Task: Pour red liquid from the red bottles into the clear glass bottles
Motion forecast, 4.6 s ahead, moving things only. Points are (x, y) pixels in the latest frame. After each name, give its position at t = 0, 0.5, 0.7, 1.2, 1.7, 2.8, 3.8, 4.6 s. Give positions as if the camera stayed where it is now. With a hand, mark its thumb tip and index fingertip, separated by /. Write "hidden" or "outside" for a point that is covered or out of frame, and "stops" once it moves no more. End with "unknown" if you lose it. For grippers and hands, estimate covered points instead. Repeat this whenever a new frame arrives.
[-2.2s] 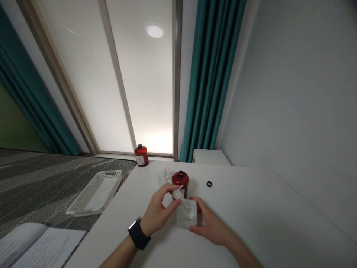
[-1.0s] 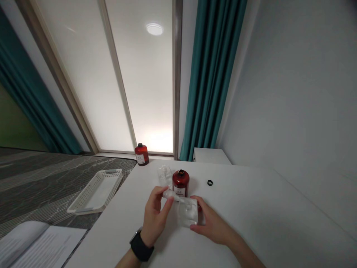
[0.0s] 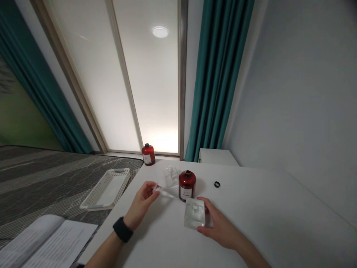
clear square glass bottle: (195, 213) (195, 214) (195, 214) (205, 212) (206, 210) (206, 210) (206, 208) (217, 199)
white pump dispenser with tube: (163, 191) (155, 192) (155, 193) (156, 193) (157, 195) (157, 196) hidden (156, 196)
uncapped red bottle with white label: (187, 186) (187, 186) (187, 186) (187, 186) (187, 186) (187, 186) (187, 185) (190, 195)
left hand: (159, 189)/(156, 186) (153, 194)/(149, 181) (153, 194)/(150, 182) (152, 197)/(152, 183) (153, 201)/(154, 185) (152, 200)/(155, 192) (190, 192)/(184, 169) (186, 207)/(191, 182)
right hand: (200, 230)/(196, 201) (200, 230)/(196, 202) (199, 230)/(196, 202) (211, 226)/(205, 202) (210, 226)/(208, 192) (209, 224)/(207, 193) (206, 218)/(206, 196) (214, 208)/(220, 184)

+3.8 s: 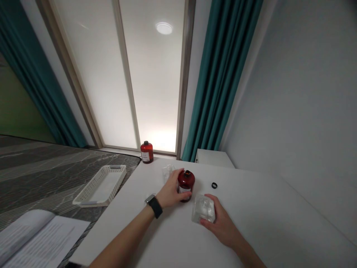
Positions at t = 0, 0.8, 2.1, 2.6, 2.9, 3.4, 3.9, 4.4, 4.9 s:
clear square glass bottle: (204, 209) (215, 201) (219, 207) (220, 207) (220, 208) (220, 205) stops
uncapped red bottle with white label: (186, 185) (188, 197) (190, 201) (191, 202) stops
left hand: (188, 193)/(184, 170) (184, 208)/(190, 183) (192, 215)/(195, 188) (193, 216)/(195, 188) (193, 217)/(196, 189) (195, 218)/(195, 188) stops
right hand: (203, 220)/(204, 198) (212, 210)/(219, 186) (217, 220)/(217, 191) (218, 220)/(219, 195) (218, 220)/(218, 195) (220, 216)/(218, 192) stops

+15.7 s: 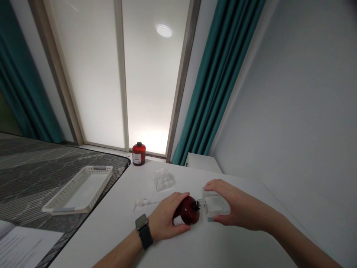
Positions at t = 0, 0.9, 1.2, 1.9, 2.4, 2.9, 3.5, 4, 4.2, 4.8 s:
right hand: (216, 220)/(203, 193) (217, 220)/(203, 194) (217, 220)/(202, 194) (217, 220)/(203, 194) (215, 221)/(204, 193) (215, 219)/(202, 190) (214, 217)/(201, 189) stops

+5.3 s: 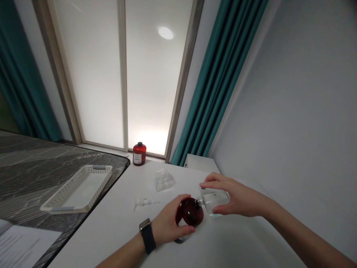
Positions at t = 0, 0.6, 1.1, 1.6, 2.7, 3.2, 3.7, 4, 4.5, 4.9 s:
clear square glass bottle: (215, 199) (214, 199) (213, 198) (212, 198) (211, 198) (215, 202) (213, 200) (212, 204) (192, 204) (173, 189)
left hand: (191, 231)/(191, 198) (191, 231)/(191, 198) (191, 232)/(190, 198) (191, 231)/(190, 198) (191, 231)/(190, 198) (190, 230)/(190, 197) (188, 224)/(187, 195) (191, 234)/(187, 191) (187, 221)/(183, 187) (168, 199)/(169, 175)
right hand: (214, 214)/(199, 188) (213, 214)/(198, 188) (213, 214)/(197, 187) (213, 213)/(196, 188) (212, 213)/(195, 187) (212, 214)/(201, 188) (216, 208)/(213, 179) (214, 216)/(216, 187) (200, 229)/(206, 184) (184, 224)/(196, 193)

